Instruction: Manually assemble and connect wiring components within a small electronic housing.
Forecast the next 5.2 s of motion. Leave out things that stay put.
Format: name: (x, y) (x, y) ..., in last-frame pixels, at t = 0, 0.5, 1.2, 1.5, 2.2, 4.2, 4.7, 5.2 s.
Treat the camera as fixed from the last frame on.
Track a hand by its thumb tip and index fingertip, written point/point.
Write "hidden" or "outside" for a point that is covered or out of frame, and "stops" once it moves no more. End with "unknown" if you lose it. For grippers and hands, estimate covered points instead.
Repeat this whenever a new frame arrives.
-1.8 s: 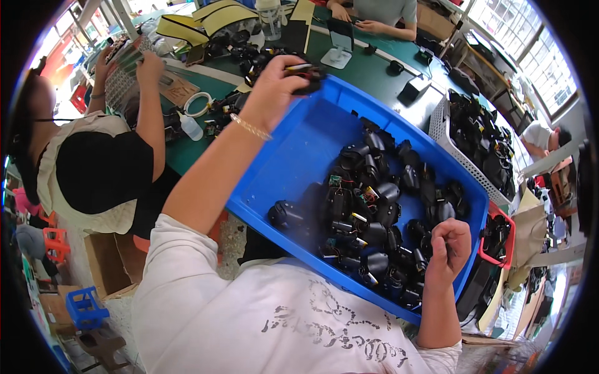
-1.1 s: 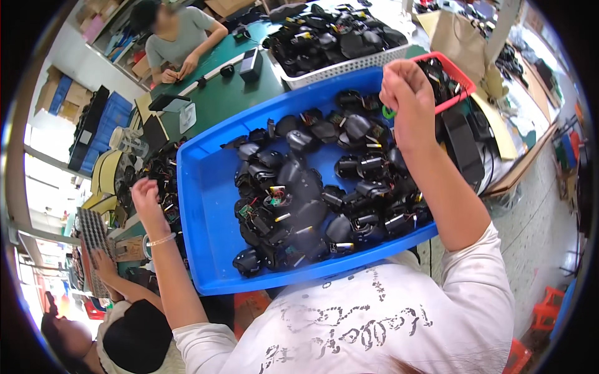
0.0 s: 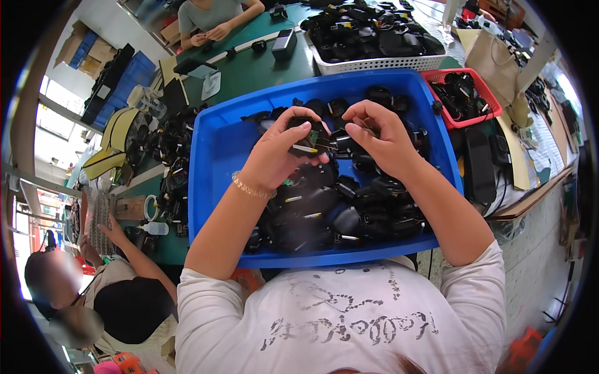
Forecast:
black plastic housing with battery and wires: (309, 140) (312, 168) (329, 160) (322, 166) (317, 168) (334, 178) (331, 179) (329, 178)
green-handled thread snips: (367, 126) (351, 164) hidden hidden (360, 178) stops
left hand: (305, 121)/(315, 119) (310, 142)/(326, 147) (335, 187)/(334, 144) (328, 177)/(326, 154) (329, 182)/(334, 162) (334, 161)/(346, 161) (334, 163)/(349, 170) (330, 164)/(345, 173)
right hand: (349, 129)/(350, 122) (334, 174)/(334, 157) (335, 157)/(333, 149) (330, 164)/(328, 159) (335, 182)/(340, 148) (346, 184)/(344, 168) (351, 182)/(343, 172) (349, 179)/(338, 170)

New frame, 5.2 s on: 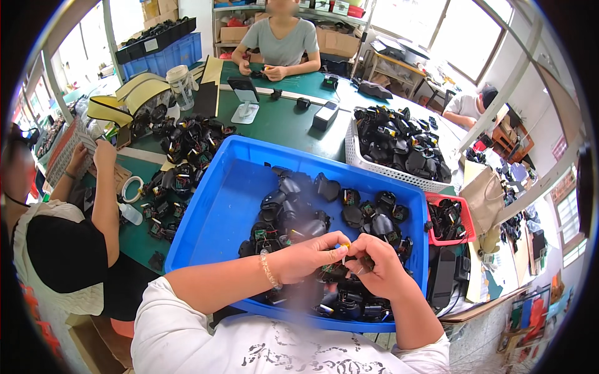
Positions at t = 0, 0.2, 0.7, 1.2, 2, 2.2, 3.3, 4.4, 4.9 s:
black plastic housing with battery and wires: (341, 256) (342, 254) (343, 252) (337, 254) (337, 253) (337, 254) (343, 261) (328, 241) (331, 249)
green-handled thread snips: (366, 264) (370, 262) (375, 261) (376, 257) (370, 257) (374, 251) (382, 244) (359, 233) (363, 240)
left hand: (349, 247)/(353, 256) (348, 245)/(352, 256) (349, 245)/(352, 248) (343, 244)/(348, 243) (341, 245)/(349, 241) (339, 247)/(348, 241) (347, 262)/(351, 252) (332, 226)/(336, 222) (342, 248)/(346, 232)
right hand: (352, 262)/(350, 253) (353, 259)/(349, 250) (354, 251)/(355, 252) (353, 250)/(354, 247) (353, 246)/(357, 247) (356, 242)/(357, 244) (368, 236)/(364, 239) (361, 240)/(358, 229) (358, 251)/(363, 235)

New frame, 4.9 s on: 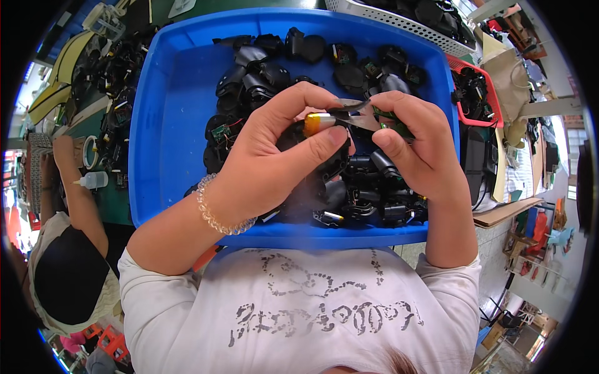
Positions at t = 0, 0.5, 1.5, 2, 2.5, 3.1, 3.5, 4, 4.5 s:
black plastic housing with battery and wires: (320, 138) (322, 139) (319, 144) (318, 144) (320, 140) (325, 136) (324, 139) (319, 141) (319, 151)
green-handled thread snips: (376, 116) (382, 121) (465, 98) (465, 99) (446, 106) (387, 129) (367, 138) (365, 138) (378, 142)
left hand: (340, 135)/(343, 105) (339, 134)/(343, 113) (332, 131)/(335, 117) (329, 125)/(333, 112) (333, 122)/(340, 110) (334, 116)/(342, 114) (331, 109)/(341, 118) (298, 80)/(340, 109) (298, 75)/(347, 116)
right hand: (369, 135)/(374, 106) (365, 135)/(378, 112) (464, 108)/(470, 91) (467, 123)/(457, 94) (487, 113)/(489, 82) (350, 117)/(342, 100) (362, 136)/(335, 109) (353, 138)/(339, 110) (349, 139)/(346, 124)

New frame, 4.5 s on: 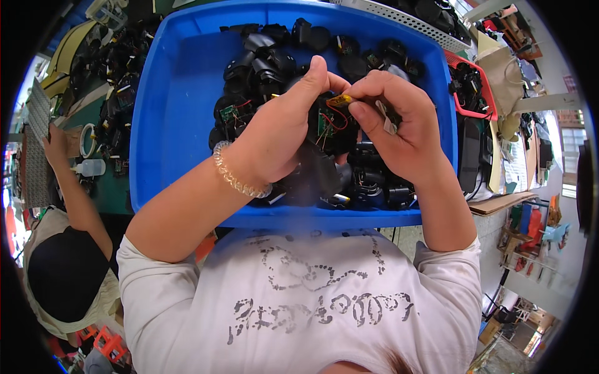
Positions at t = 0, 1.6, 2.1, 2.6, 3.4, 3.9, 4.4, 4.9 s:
black plastic housing with battery and wires: (262, 33) (262, 33) (262, 33) (252, 39) (254, 45) (310, 80) (353, 111) (327, 99)
green-handled thread snips: (387, 118) hidden hidden hidden (414, 81) (409, 81) (398, 133) (355, 165)
left hand: (316, 53)/(357, 95) (93, 86)/(111, 78) (123, 36)/(126, 34) (236, 46)/(257, 25) (257, 31)/(266, 28) (316, 82)/(325, 57) (330, 88)/(357, 116) (298, 66)/(347, 79)

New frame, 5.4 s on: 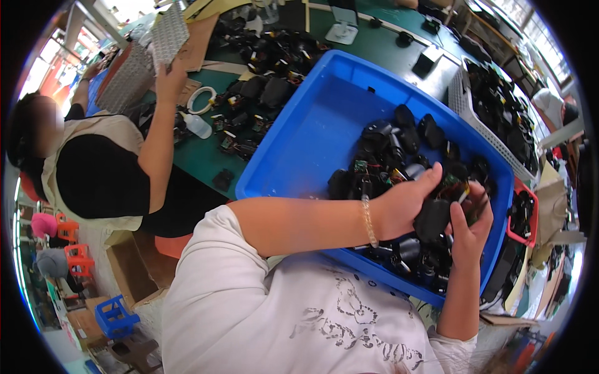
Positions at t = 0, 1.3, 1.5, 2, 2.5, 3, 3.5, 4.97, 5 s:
black plastic housing with battery and wires: (442, 202) (427, 215) (431, 210) (431, 220) (432, 230) (431, 233) (425, 221) stops
green-handled thread snips: hidden (476, 223) (485, 224) (477, 234) (478, 243) (478, 244) (457, 247) (469, 235) (470, 234)
left hand: (435, 160)/(464, 189) (444, 210)/(452, 206) (445, 206)/(454, 197) (447, 218)/(457, 208) (444, 229)/(458, 222) (444, 233)/(458, 228) (439, 208)/(447, 208) (449, 210)/(453, 209) (449, 209)/(453, 208)
right hand: (458, 202)/(468, 183) (454, 214)/(467, 194) (458, 214)/(475, 198) (455, 221)/(468, 206) (450, 229)/(467, 211) (450, 229)/(466, 212) (446, 222)/(456, 211) (448, 229)/(460, 211) (450, 228)/(461, 211)

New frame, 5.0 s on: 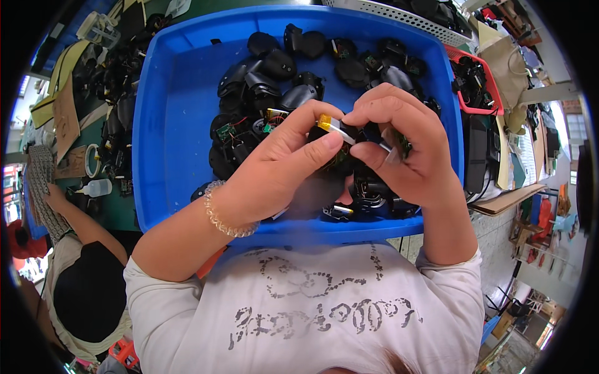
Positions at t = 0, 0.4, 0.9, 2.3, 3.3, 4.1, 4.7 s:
black plastic housing with battery and wires: (331, 155) (333, 158) (336, 159) (349, 150) (364, 150) (322, 134) (324, 126)
green-handled thread snips: (395, 148) (393, 152) (397, 149) (409, 123) (412, 114) (403, 98) (377, 112)
left hand: (335, 132)/(351, 122) (337, 141)/(352, 122) (342, 149)/(356, 132) (360, 142)/(365, 135) (367, 166)/(365, 147) (323, 115)/(334, 103) (327, 127)/(334, 107)
right hand: (361, 151)/(359, 124) (380, 148)/(361, 128) (373, 149)/(365, 131) (378, 122)/(378, 122) (384, 107)/(385, 114) (393, 84)/(361, 71) (382, 124)/(376, 103)

